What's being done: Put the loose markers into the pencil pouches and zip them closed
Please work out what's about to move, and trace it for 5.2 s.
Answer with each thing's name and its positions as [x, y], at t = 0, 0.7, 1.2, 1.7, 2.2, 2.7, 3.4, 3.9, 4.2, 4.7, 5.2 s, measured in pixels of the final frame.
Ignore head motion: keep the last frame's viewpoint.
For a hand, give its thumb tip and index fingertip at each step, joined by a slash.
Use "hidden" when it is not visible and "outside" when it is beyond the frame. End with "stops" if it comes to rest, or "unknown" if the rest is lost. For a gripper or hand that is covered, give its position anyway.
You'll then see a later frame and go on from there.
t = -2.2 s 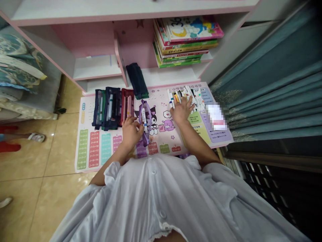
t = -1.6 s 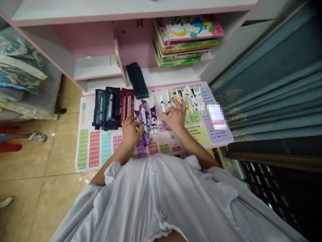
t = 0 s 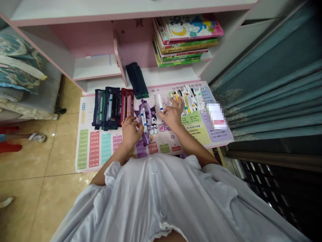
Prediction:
white marker with blue band: [160, 104] [144, 117] hidden hidden hidden hidden hidden hidden hidden hidden hidden
white marker with colored tip: hidden hidden hidden hidden [168, 102] [144, 117] hidden hidden hidden hidden hidden
white marker with dark blue band: hidden hidden hidden hidden hidden [162, 103] [157, 105] [155, 106] [155, 108] [144, 116] hidden
right hand: [162, 112]/[162, 115] [145, 125]/[148, 126] [170, 110]/[173, 104] [176, 109]/[179, 105] [173, 109]/[174, 109] [147, 123]/[149, 125] [154, 112]/[154, 114] [156, 113]/[158, 113] [156, 118]/[158, 121] [146, 122]/[146, 125] [154, 122]/[144, 116]

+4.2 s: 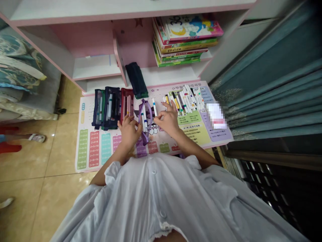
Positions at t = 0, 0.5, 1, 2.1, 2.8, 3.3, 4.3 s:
purple mesh pencil pouch: [145, 121] [144, 122] [145, 127] [146, 131] [151, 128] stops
white marker with dark blue band: [155, 108] [144, 116] hidden hidden hidden hidden hidden
left hand: [139, 124]/[139, 127] [138, 124]/[139, 125] [138, 127]/[141, 126] [127, 136]/[129, 134] [128, 135]/[130, 134] stops
right hand: [156, 118]/[157, 121] [146, 122]/[146, 125] [153, 122]/[144, 116] [154, 130]/[156, 129] [131, 136]/[131, 135] [133, 133]/[135, 135] [136, 132]/[136, 136]

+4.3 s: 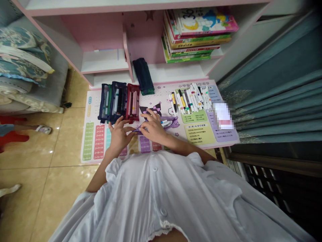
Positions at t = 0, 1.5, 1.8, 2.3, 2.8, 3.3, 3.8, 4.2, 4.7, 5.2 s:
right hand: [140, 127]/[141, 131] [147, 126]/[148, 130] [149, 126]/[150, 130] [153, 124]/[154, 129] [156, 124]/[158, 129] [159, 124]/[161, 128] [163, 122]/[163, 125] [166, 121]/[166, 125] [170, 119]/[171, 122] [174, 118]/[175, 121]

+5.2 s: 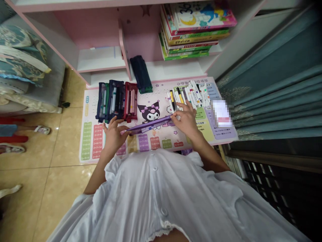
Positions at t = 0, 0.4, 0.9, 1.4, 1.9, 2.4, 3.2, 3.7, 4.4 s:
purple mesh pencil pouch: [152, 124] [152, 124] [156, 122] [149, 119] [124, 96] stops
navy mesh pencil pouch: [141, 73] [141, 73] [141, 73] [141, 73] [141, 73] [141, 73] [141, 73] [139, 72] [148, 87]
left hand: [129, 131]/[129, 130] [128, 131]/[128, 131] [141, 129]/[139, 127] [141, 122]/[142, 125] [119, 102]/[121, 105] [119, 103]/[118, 102] [130, 106]/[125, 102] [130, 107]/[128, 104] [142, 109]/[136, 99]
right hand: [172, 116]/[173, 119] [174, 114]/[175, 118] [172, 114]/[172, 117] [169, 111]/[169, 112] [165, 115]/[165, 116] [161, 118]/[162, 118] [142, 90]/[144, 86] [142, 88]/[141, 92] [172, 105]/[169, 105]

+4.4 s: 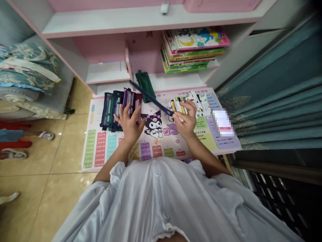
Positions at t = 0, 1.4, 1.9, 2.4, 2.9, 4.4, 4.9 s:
navy mesh pencil pouch: [151, 99] [144, 139] [144, 139] [143, 139] [143, 139] [148, 136] [151, 134]
left hand: [145, 118]/[140, 108] [158, 137]/[157, 135] [161, 135]/[161, 136] [156, 134]/[156, 136] [153, 134]/[153, 138] [148, 134]/[147, 138] [144, 132]/[143, 137]
right hand: [174, 115]/[171, 114] [163, 136]/[162, 134] [163, 136]/[162, 135] [162, 135]/[161, 135] [162, 135]/[162, 135] [167, 132]/[166, 132] [171, 131]/[170, 131]

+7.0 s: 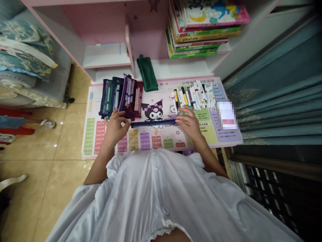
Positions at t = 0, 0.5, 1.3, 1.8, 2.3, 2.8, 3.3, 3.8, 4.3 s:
navy mesh pencil pouch: [154, 123] [154, 126] [152, 115] stops
white marker with purple band: [173, 99] [173, 99] [173, 99] [173, 99] [173, 98] [151, 111] hidden hidden hidden
yellow marker: [176, 99] [176, 99] [176, 99] [176, 99] [176, 99] [176, 99] [176, 99] [178, 95] [163, 99]
left hand: [129, 122]/[128, 126] [141, 127]/[140, 124] [149, 118]/[148, 123] stops
right hand: [175, 120]/[174, 120] [172, 119]/[170, 120] [163, 111]/[164, 109] [173, 105]/[175, 102] [170, 106]/[171, 108] [150, 117]/[152, 119] [168, 105]/[168, 107] [177, 104]/[179, 103] [162, 110]/[163, 114]

